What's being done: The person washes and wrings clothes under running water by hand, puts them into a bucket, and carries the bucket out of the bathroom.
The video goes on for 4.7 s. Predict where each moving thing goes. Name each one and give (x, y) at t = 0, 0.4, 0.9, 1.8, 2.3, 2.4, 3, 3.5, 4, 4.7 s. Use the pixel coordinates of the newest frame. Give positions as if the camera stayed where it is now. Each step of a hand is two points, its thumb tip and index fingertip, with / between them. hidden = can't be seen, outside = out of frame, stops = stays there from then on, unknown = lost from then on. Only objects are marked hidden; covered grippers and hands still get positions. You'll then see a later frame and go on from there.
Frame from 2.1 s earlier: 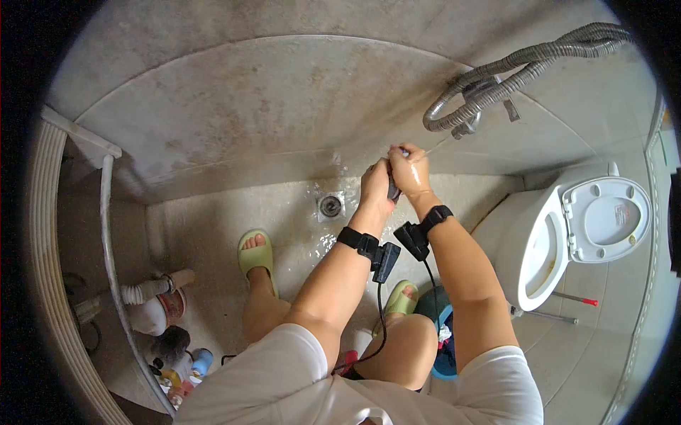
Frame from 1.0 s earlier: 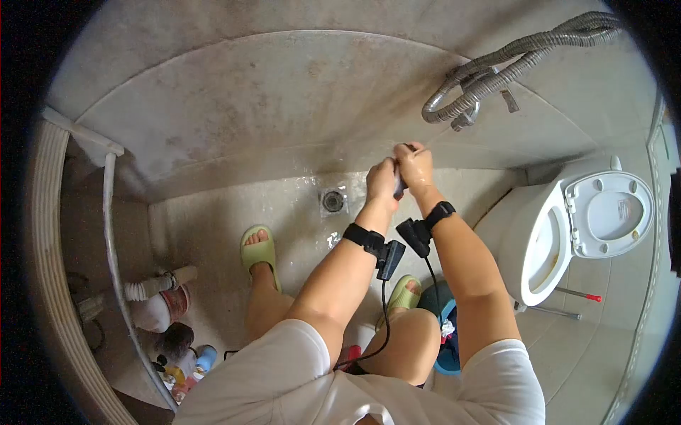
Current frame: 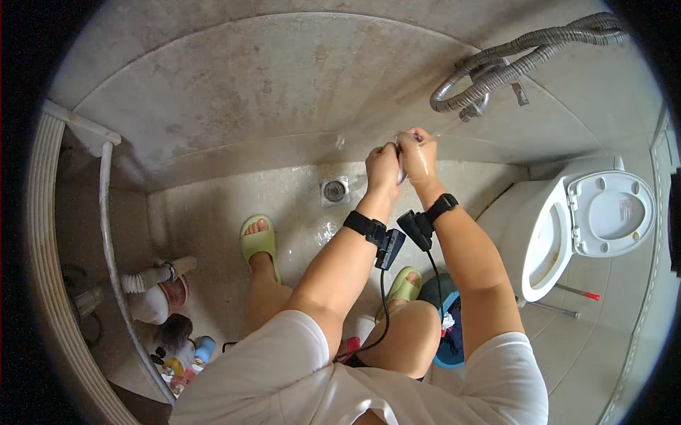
bundle of grey, white and dark socks: (402, 159) (404, 156) (394, 158) (389, 159) (405, 161) (408, 161) (402, 148) (398, 153) (404, 147) (405, 155)
left hand: (393, 145)/(400, 146) (392, 146)/(401, 151) (387, 143)/(396, 144) (377, 128)/(388, 142) (388, 143)/(389, 142) (390, 142)/(391, 136) (388, 133)/(400, 131) (371, 144)/(377, 148) (385, 132)/(396, 133) (396, 140)/(391, 143)
right hand: (401, 136)/(399, 142) (406, 159)/(402, 137) (390, 140)/(394, 146) (365, 156)/(378, 157) (405, 136)/(404, 137) (408, 143)/(407, 139) (381, 137)/(388, 143) (386, 149)/(387, 144) (404, 147)/(409, 136) (406, 130)/(404, 136)

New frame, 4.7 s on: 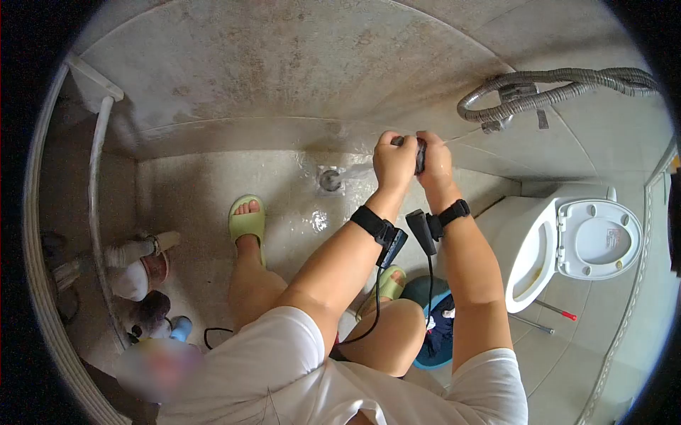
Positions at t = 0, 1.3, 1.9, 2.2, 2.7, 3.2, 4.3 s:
left hand: (410, 139)/(403, 140) (408, 133)/(423, 135) (406, 138)/(414, 140) (399, 137)/(396, 141) (402, 135)/(404, 131) (399, 133)/(405, 132) (408, 142)/(410, 144)
right hand: (421, 130)/(417, 136) (420, 162)/(421, 148) (410, 135)/(411, 137) (414, 145)/(414, 140) (417, 157)/(419, 136) (415, 159)/(416, 136) (420, 140)/(418, 139)

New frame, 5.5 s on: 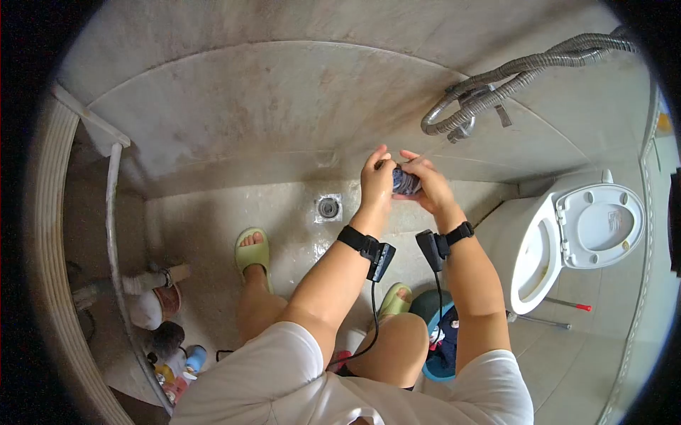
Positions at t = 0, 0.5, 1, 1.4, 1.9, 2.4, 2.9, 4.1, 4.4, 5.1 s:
bundle of grey, white and dark socks: (403, 181) (396, 170) (403, 167) (416, 159) (413, 192) (378, 294) (384, 278) (377, 294) (382, 288) (378, 285)
chrome faucet lever: (503, 116) (503, 116) (503, 116) (503, 116) (497, 112) (489, 106) (489, 106) (489, 106) hidden hidden
left hand: (388, 158)/(386, 151) (382, 155)/(394, 160) (393, 158)/(408, 172) (406, 138)/(418, 142) (408, 170)/(416, 176) (392, 280)/(389, 285) (382, 296)/(377, 287) (393, 289)/(388, 290) (388, 308)/(388, 296) (370, 289)/(381, 278)
right hand: (410, 161)/(403, 156) (382, 159)/(390, 164) (400, 158)/(407, 155) (493, 158)/(497, 133) (480, 170)/(501, 125) (392, 297)/(400, 256) (392, 287)/(395, 272) (392, 285)/(392, 264) (391, 283)/(392, 272) (379, 300)/(382, 291)

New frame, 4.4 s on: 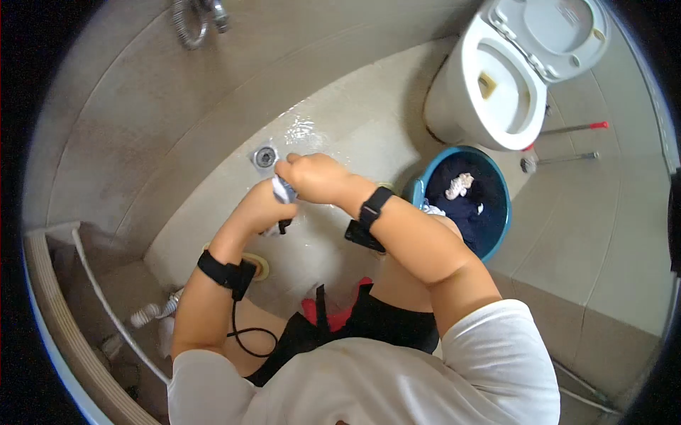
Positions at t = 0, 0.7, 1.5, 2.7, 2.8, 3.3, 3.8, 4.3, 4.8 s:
bundle of grey, white and dark socks: (283, 193) (288, 193) (291, 185) (262, 190) (263, 194) (284, 178) stops
left hand: (297, 210)/(296, 198) (285, 202)/(285, 184) (284, 199)/(289, 174) (275, 171)/(275, 177) (278, 179)/(278, 184) (285, 198)/(278, 175) (287, 197)/(279, 173) (280, 193)/(282, 172) (282, 190)/(288, 161)
right hand: (294, 183)/(287, 172) (295, 207)/(300, 197) (289, 204)/(294, 188) (281, 171)/(243, 147) (281, 171)/(246, 150) (291, 171)/(291, 163) (296, 178)/(295, 165) (291, 196)/(297, 186) (289, 201)/(293, 193)

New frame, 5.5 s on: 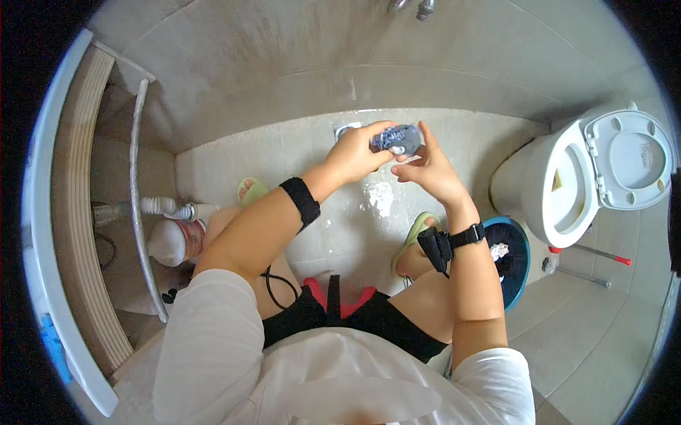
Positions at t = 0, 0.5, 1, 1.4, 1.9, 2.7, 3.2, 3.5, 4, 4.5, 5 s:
bundle of grey, white and dark socks: (396, 140) (375, 179) (398, 167) (395, 166) (396, 163) (396, 135) (384, 166) (397, 165) (408, 166) (403, 167) (397, 176)
left hand: (393, 153)/(397, 126) (395, 161)/(396, 172) (404, 196)/(404, 173) (388, 182)/(396, 140) (383, 175)/(410, 148) (396, 137)/(394, 120) (403, 154)/(401, 158) (402, 188)/(403, 163) (394, 174)/(404, 147) (389, 169)/(412, 152) (380, 177)/(414, 172)
right hand: (395, 167)/(415, 128) (405, 166)/(383, 143) (415, 159)/(414, 153) (409, 164)/(411, 155) (394, 176)/(397, 165) (401, 158)/(425, 112) (407, 153)/(398, 125) (409, 158)/(409, 148) (415, 179)/(417, 174) (390, 187)/(394, 186) (382, 192)/(387, 184)

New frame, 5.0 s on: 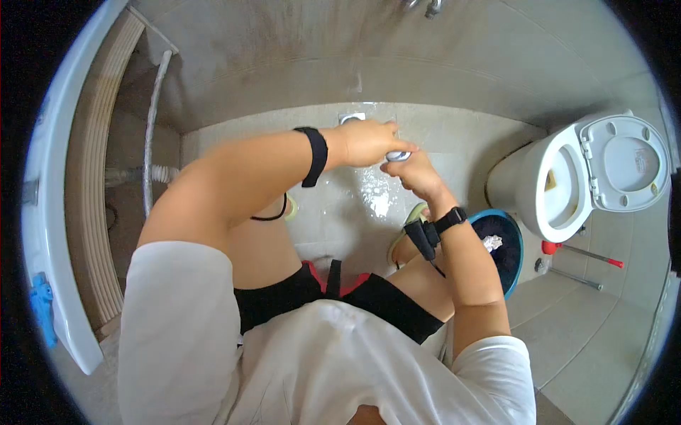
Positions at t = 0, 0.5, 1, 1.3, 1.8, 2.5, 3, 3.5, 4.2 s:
bundle of grey, white and dark socks: (398, 155) (405, 139) (375, 161) (393, 163) (398, 160) (410, 144) (413, 138) (398, 141) (491, 256)
left hand: (383, 154)/(414, 152) (395, 153)/(406, 134) (399, 158)/(396, 161) (401, 182)/(399, 171) (384, 159)/(396, 142) (405, 134)/(409, 131) (405, 127)/(413, 124) (395, 129)/(412, 118) (499, 250)/(537, 221)
right hand: (384, 169)/(389, 162) (398, 156)/(422, 128) (404, 156)/(391, 127) (410, 155)/(410, 142) (397, 164)/(402, 157) (393, 152)/(402, 153) (394, 142)/(400, 145) (394, 141)/(393, 143) (493, 266)/(488, 259)

